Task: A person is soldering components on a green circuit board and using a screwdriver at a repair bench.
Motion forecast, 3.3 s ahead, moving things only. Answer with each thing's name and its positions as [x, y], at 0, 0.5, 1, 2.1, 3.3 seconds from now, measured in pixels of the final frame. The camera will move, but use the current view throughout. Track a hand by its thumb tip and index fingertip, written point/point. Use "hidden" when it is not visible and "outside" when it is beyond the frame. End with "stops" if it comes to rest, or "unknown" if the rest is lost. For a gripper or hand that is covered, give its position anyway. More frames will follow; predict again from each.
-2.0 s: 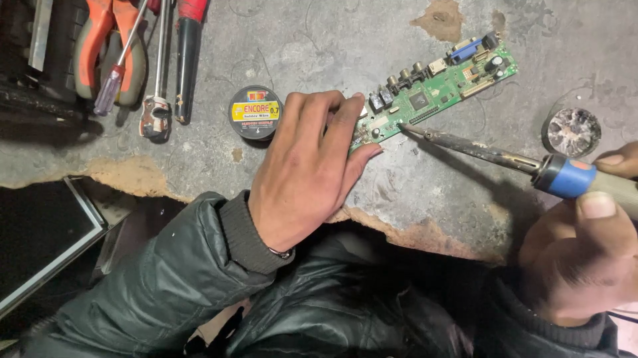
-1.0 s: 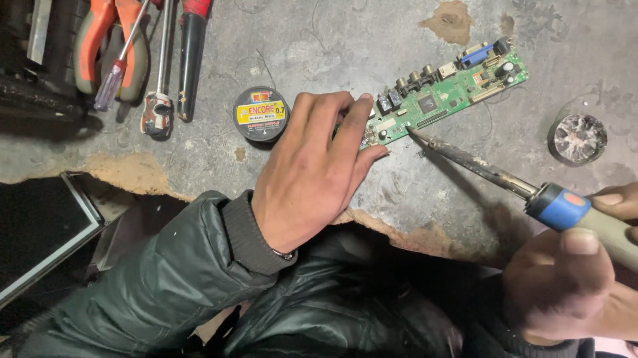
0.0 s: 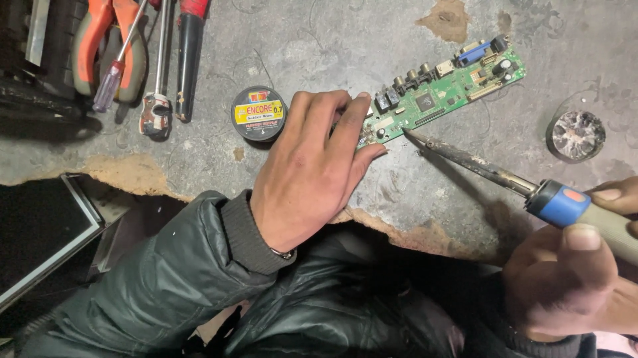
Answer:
blue-handled soldering iron: [560, 205] [628, 147] [590, 145] [549, 207] [546, 207]
right hand: [604, 229]/[591, 227] [599, 182]/[627, 169] [580, 180]/[591, 165] [600, 237]/[575, 230] [589, 209]/[598, 215]

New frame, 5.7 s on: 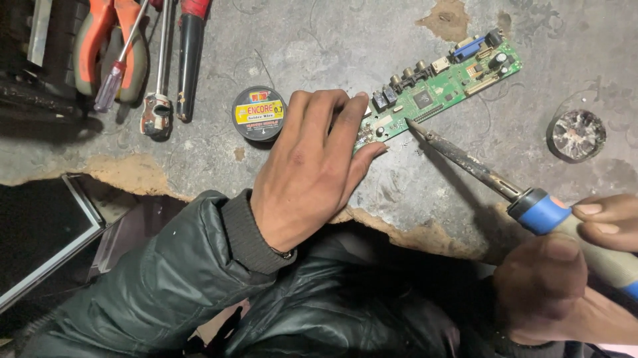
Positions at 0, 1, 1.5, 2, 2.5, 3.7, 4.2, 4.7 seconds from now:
blue-handled soldering iron: [542, 214] [542, 217] [570, 202] [550, 211] [548, 210] [551, 210] [550, 211] [556, 214]
right hand: [584, 233]/[575, 230] [568, 264]/[568, 264] [611, 203]/[603, 223] [597, 215]/[580, 228] [581, 214]/[578, 229] [598, 230]/[586, 230] [598, 241]/[577, 236] [597, 235]/[581, 240]

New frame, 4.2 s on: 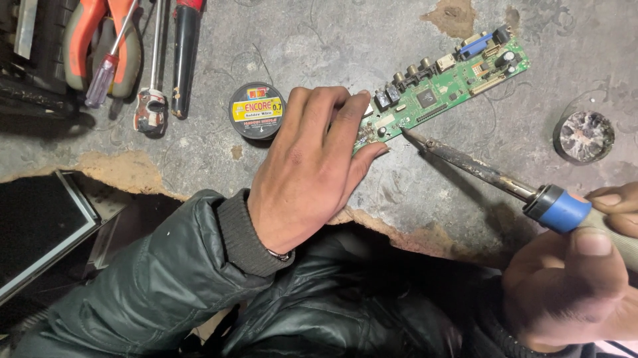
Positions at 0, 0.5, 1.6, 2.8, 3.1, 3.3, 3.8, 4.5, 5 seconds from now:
blue-handled soldering iron: [560, 210] [567, 213] [559, 211] [565, 215] [561, 214] [570, 215] [563, 215] [573, 216] [569, 213]
right hand: [611, 242]/[588, 236] [610, 236]/[592, 241] [608, 244]/[585, 245] [615, 239]/[624, 257] [605, 232]/[628, 250] [627, 243]/[585, 254] [608, 229]/[611, 248] [619, 234]/[607, 269] [619, 232]/[627, 238]

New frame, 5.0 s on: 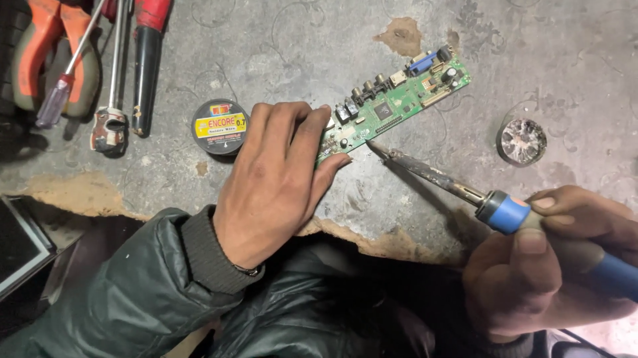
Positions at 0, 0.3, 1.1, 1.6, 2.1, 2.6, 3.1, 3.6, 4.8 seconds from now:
right hand: [544, 228]/[554, 233] [543, 227]/[559, 232] [531, 231]/[556, 233] [529, 231]/[551, 232] [534, 232]/[556, 232] [538, 232]/[562, 234] [530, 227]/[552, 227] stops

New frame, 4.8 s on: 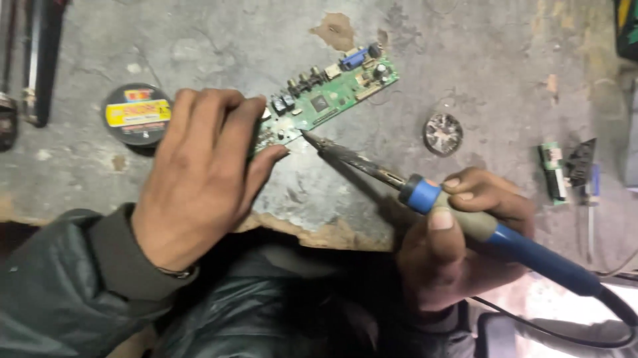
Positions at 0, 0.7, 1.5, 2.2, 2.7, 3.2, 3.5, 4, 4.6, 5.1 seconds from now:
blue-handled soldering iron: [422, 195] [423, 196] [424, 195] [424, 195] [425, 198] [423, 198] [424, 198] [421, 197] [420, 195] [546, 233]
right hand: [448, 213]/[466, 208] [447, 206]/[465, 206] [450, 207]/[470, 206] [448, 207]/[465, 206] [446, 210]/[471, 216] [445, 208]/[467, 216] [447, 208]/[468, 217] [444, 209]/[466, 217] [443, 208]/[463, 212] [498, 234]/[529, 273]

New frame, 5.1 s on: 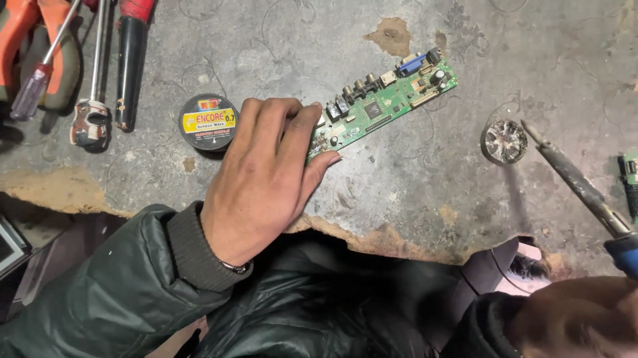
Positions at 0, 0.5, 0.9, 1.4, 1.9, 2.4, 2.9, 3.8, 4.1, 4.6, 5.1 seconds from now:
blue-handled soldering iron: [628, 257] [599, 231] [614, 237] [584, 167] [590, 163] outside [636, 239] [594, 248] [600, 254] [592, 249] [602, 257]
right hand: [566, 253]/[602, 299] [635, 259]/outside outside [605, 195]/outside [591, 185]/[627, 194] outside outside [619, 272]/outside [628, 283]/outside [630, 281]/outside [634, 281]/outside

